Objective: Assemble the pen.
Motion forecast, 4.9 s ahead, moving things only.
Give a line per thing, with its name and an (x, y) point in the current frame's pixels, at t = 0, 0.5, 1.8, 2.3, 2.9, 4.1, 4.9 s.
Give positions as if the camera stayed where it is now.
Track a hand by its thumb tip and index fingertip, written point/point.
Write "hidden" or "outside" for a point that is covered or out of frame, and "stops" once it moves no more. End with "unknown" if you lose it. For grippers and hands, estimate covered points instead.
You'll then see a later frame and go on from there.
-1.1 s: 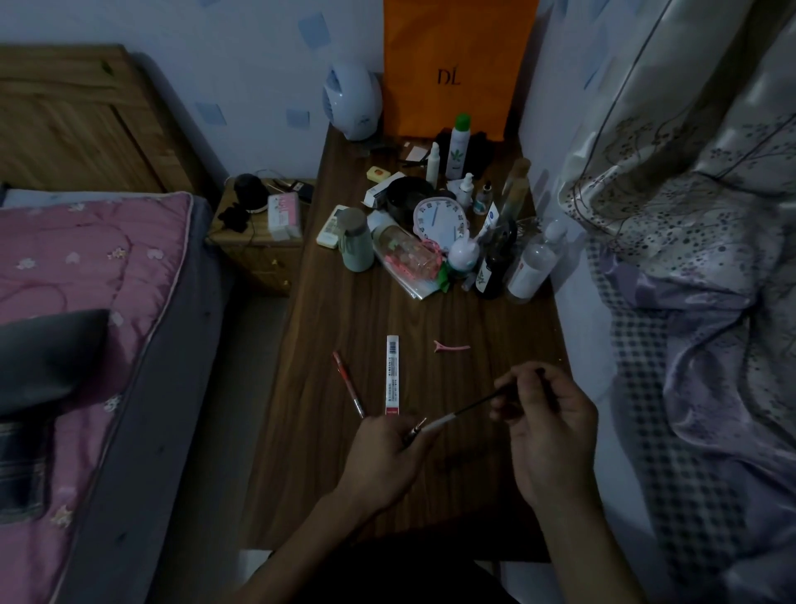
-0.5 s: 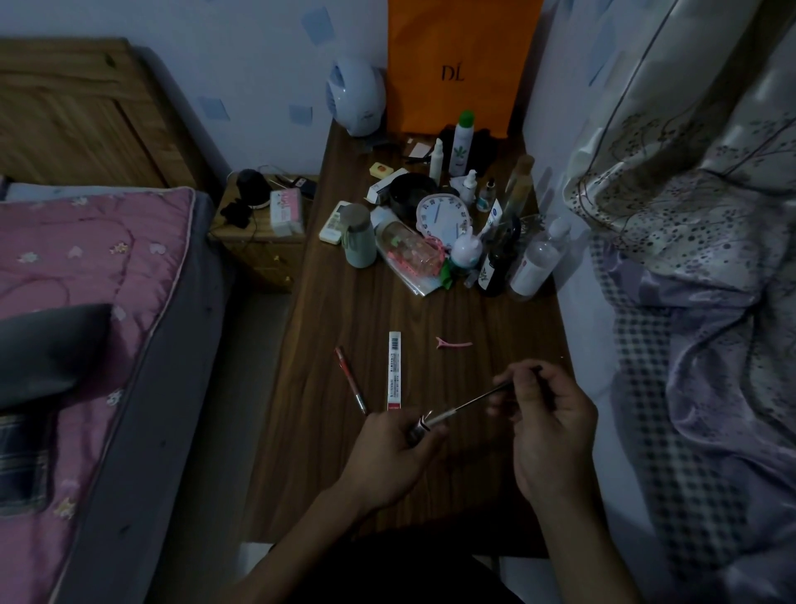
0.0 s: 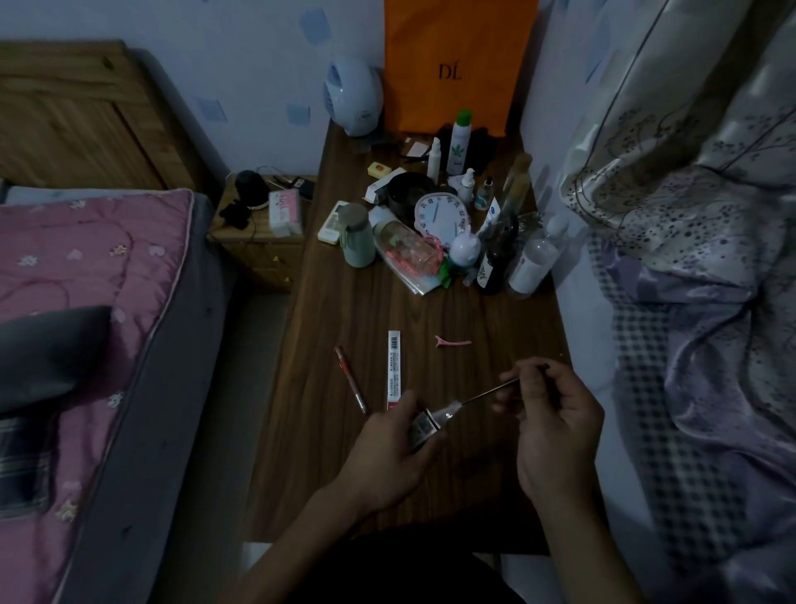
silver and black refill wrapper: (418, 432) (420, 429) (416, 429) (429, 423) (431, 421) (431, 425) (436, 433)
left hand: (444, 432)/(424, 423) (447, 430)/(436, 415) (449, 428)/(441, 409) (438, 422)/(434, 429) (443, 419)/(439, 423) (444, 422)/(440, 424) (441, 418)/(446, 431)
right hand: (524, 368)/(513, 362) (531, 366)/(522, 361) (453, 408)/(455, 389) (481, 388)/(472, 378) (465, 396)/(462, 385) (446, 412)/(446, 394) (449, 413)/(444, 400)

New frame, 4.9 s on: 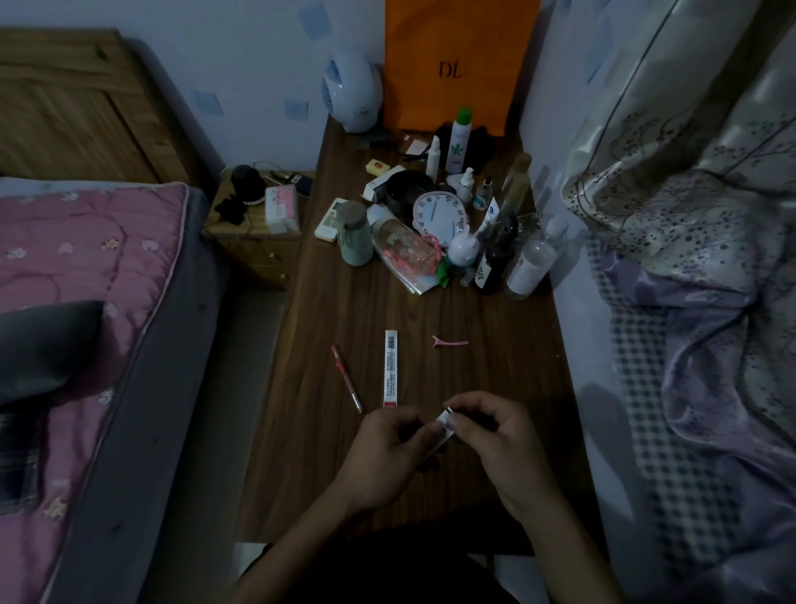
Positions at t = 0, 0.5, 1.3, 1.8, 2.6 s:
silver and black refill wrapper: (434, 436) (433, 433) (427, 466) (423, 482) (427, 475)
left hand: (439, 421)/(444, 433) (432, 430)/(439, 437) (395, 453)/(395, 464) (375, 450)/(383, 452) (337, 442)/(344, 463)
right hand: (447, 415)/(443, 402) (448, 419)/(449, 399) (441, 422)/(437, 424) (428, 440)/(428, 431) (433, 449)/(430, 446)

